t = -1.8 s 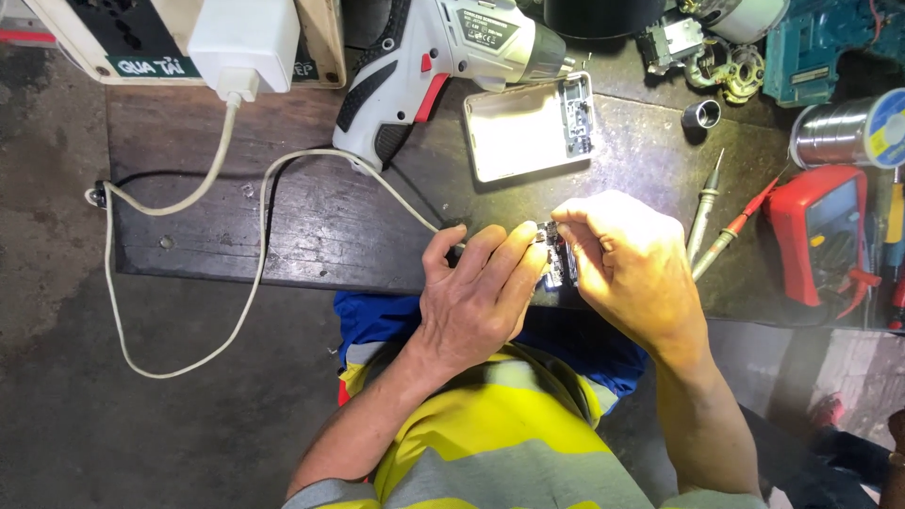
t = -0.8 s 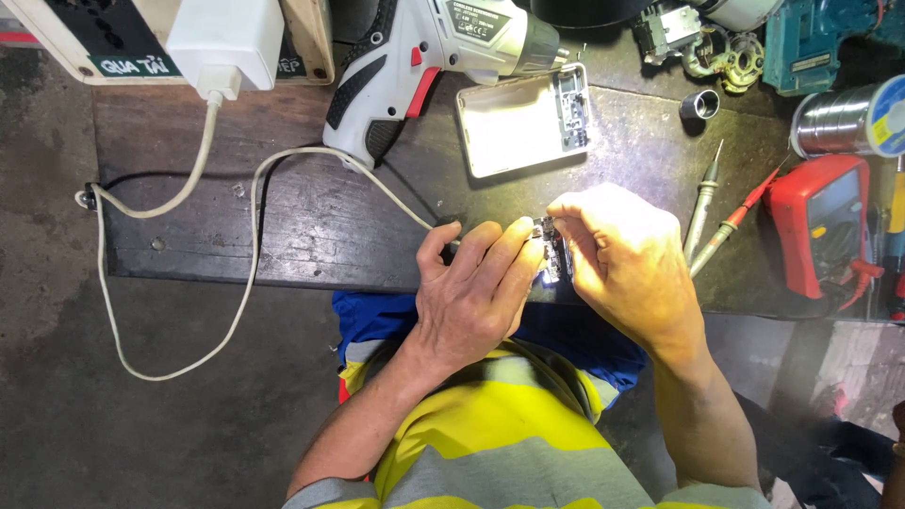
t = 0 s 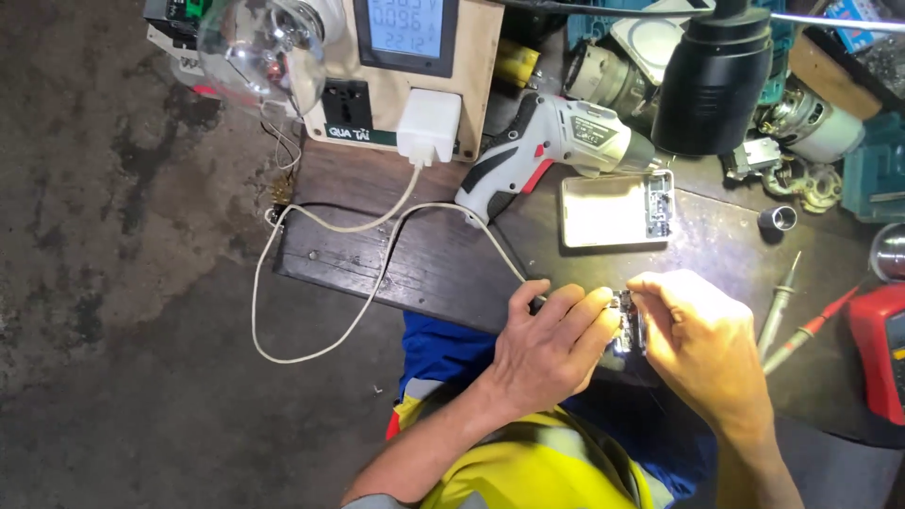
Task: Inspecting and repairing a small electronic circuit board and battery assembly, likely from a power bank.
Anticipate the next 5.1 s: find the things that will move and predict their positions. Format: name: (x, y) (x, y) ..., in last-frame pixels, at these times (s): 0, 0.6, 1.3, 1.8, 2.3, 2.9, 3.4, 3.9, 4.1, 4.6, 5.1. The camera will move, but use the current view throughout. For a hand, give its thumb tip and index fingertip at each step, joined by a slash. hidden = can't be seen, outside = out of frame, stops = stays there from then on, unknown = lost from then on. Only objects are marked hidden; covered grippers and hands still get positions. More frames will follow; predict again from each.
white cigarette: hidden hidden hidden hidden outside (376, 370) hidden hidden hidden hidden hidden

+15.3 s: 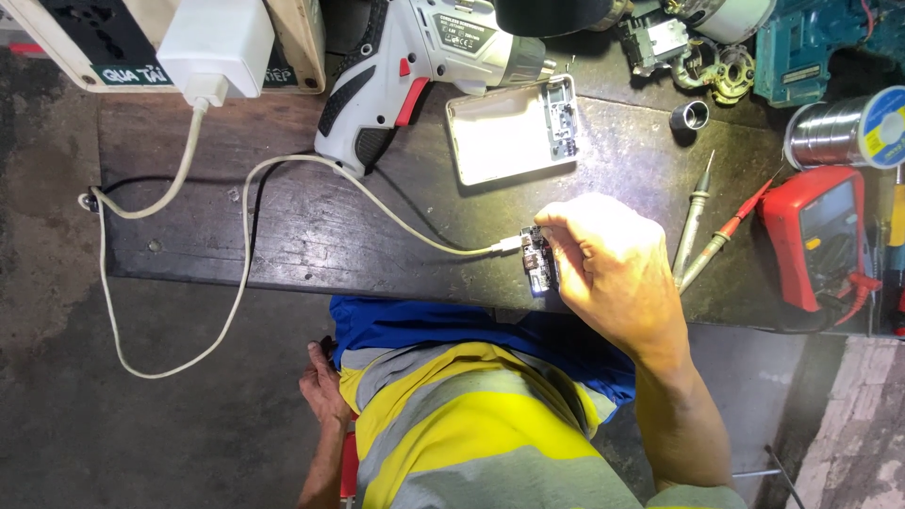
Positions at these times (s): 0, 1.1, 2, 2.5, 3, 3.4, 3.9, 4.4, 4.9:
white cigarette: hidden (282, 356) hidden hidden hidden (496, 466) (288, 366) hidden hidden
left hand: (314, 348)/(337, 378) (292, 374)/(309, 361) outside (788, 161)/(760, 153) unknown

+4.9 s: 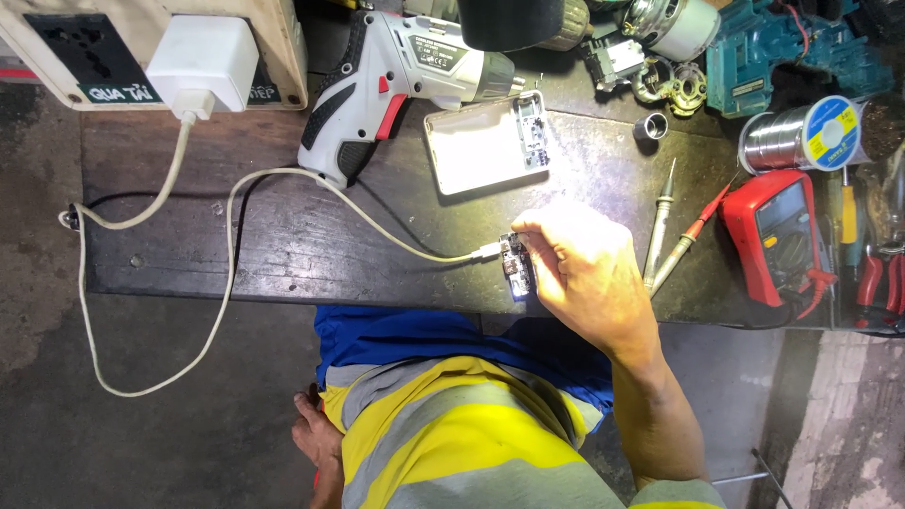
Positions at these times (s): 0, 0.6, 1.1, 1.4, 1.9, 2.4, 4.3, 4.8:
left hand: (295, 396)/(323, 397) (298, 396)/(331, 410) (298, 396)/(325, 404) (295, 394)/(330, 405) (298, 393)/(334, 410) (289, 390)/(288, 369) unknown

